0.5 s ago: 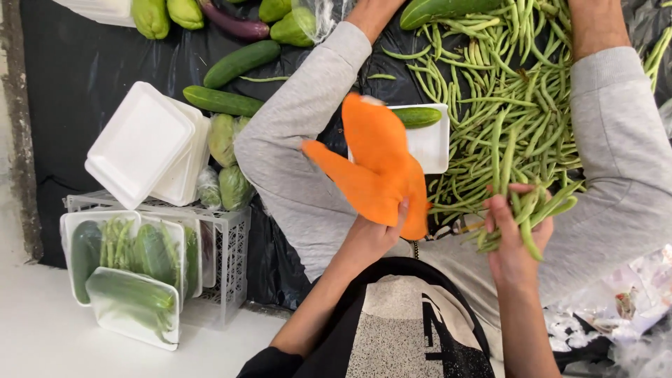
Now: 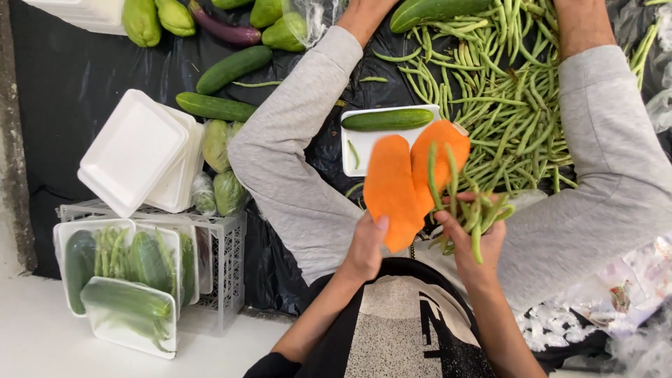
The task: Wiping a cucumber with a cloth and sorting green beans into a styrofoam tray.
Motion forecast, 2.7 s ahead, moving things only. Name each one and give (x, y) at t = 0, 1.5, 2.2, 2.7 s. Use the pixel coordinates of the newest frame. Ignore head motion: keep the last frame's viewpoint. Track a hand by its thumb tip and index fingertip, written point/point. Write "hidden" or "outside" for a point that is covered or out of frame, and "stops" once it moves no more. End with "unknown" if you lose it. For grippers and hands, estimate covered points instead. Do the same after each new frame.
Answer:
orange cloth: (407, 181) (383, 196) (371, 198) (372, 187)
bunch of green beans: (469, 210) (421, 241) (434, 234) (450, 243)
left hand: (384, 217)/(404, 229) (358, 184)/(364, 163) (345, 193)/(344, 175) (350, 186)/(355, 170)
right hand: (438, 210)/(460, 199) (404, 235)/(404, 222) (404, 233)/(421, 219) (419, 232)/(436, 227)

